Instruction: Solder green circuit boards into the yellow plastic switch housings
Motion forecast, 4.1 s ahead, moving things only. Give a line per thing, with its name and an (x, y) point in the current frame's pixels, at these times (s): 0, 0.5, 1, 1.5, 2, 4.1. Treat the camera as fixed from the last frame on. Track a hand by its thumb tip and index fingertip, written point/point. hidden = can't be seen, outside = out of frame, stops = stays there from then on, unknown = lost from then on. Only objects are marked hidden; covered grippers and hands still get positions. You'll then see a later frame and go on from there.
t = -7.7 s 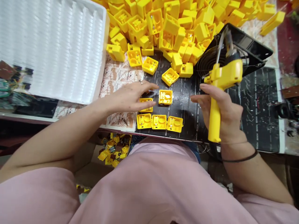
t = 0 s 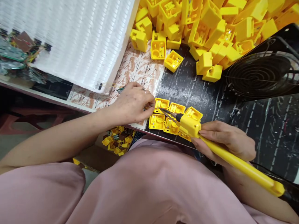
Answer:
yellow soldering gun: (199, 132) (207, 134) (208, 129) (201, 129) (189, 129) hidden
green circuit board with wires: (121, 90) (122, 90) (119, 90) (119, 90) (120, 90) (142, 103)
green circuit board with wires: hidden hidden (142, 108) hidden hidden (141, 117)
left hand: (151, 105)/(149, 108) (151, 105)/(148, 109) (150, 106)/(149, 103) (153, 98)/(152, 102) (153, 97)/(152, 100) (147, 116)/(148, 116)
right hand: (189, 138)/(198, 137) (199, 137)/(202, 141) (201, 132)/(228, 114) (195, 133)/(206, 124) (178, 131)/(189, 136) unknown

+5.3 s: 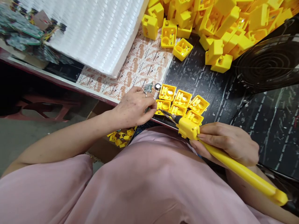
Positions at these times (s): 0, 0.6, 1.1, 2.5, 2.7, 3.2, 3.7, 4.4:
yellow soldering gun: (196, 135) (206, 133) (211, 131) hidden (212, 128) (201, 130) (202, 129) hidden
green circuit board with wires: (147, 110) (147, 107) (146, 105) hidden hidden hidden hidden (147, 103)
left hand: (153, 106)/(152, 110) (155, 105)/(151, 109) (152, 104)/(152, 103) (160, 97)/(154, 103) (161, 97)/(153, 103) (158, 96)/(153, 101) (159, 97)/(154, 103) (158, 82)/(157, 84)
right hand: (189, 138)/(198, 143) (203, 136)/(205, 140) (205, 133)/(224, 122) unknown

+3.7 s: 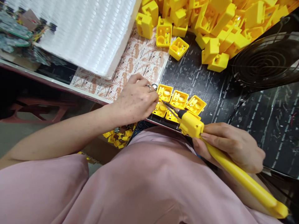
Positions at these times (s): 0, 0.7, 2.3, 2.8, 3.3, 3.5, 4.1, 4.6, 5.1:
yellow soldering gun: (198, 131) hidden hidden hidden hidden (239, 118) (243, 127) (230, 121) (214, 119)
green circuit board with wires: hidden hidden hidden hidden (60, 16) (125, 74) hidden hidden hidden
left hand: (156, 98)/(151, 104) (154, 83)/(153, 84) (157, 87)/(156, 91) (46, 17)/(52, 33) outside (138, 57)/(137, 63) (162, 82)/(161, 84) (155, 86)/(147, 88) (155, 86)/(152, 85)

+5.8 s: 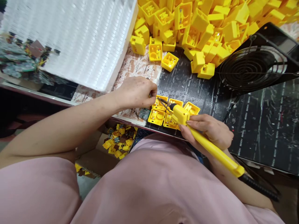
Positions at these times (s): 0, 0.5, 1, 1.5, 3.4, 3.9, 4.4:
yellow soldering gun: (187, 123) (198, 121) (189, 122) (201, 120) (208, 133) (217, 130) (224, 127)
left hand: (150, 97)/(148, 97) (151, 97)/(149, 97) (151, 97)/(149, 97) (150, 97)/(148, 97) (163, 104)/(161, 106) stops
right hand: (178, 123)/(188, 128) (192, 124)/(200, 127) (180, 123)/(191, 128) (194, 124)/(204, 118) (204, 136)/(210, 141) (214, 134)/(218, 136) (216, 131)/(237, 119)

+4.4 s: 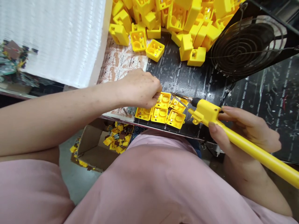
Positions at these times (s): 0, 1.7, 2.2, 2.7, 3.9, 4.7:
yellow soldering gun: (212, 118) hidden hidden (213, 109) (209, 136) (212, 142)
green circuit board with wires: hidden hidden hidden (43, 36) (162, 135) hidden
left hand: (152, 98)/(151, 99) (156, 92)/(161, 93) (48, 47)/(43, 47) (34, 22)/(38, 13) (173, 119)/(165, 120) (150, 112)/(151, 113)

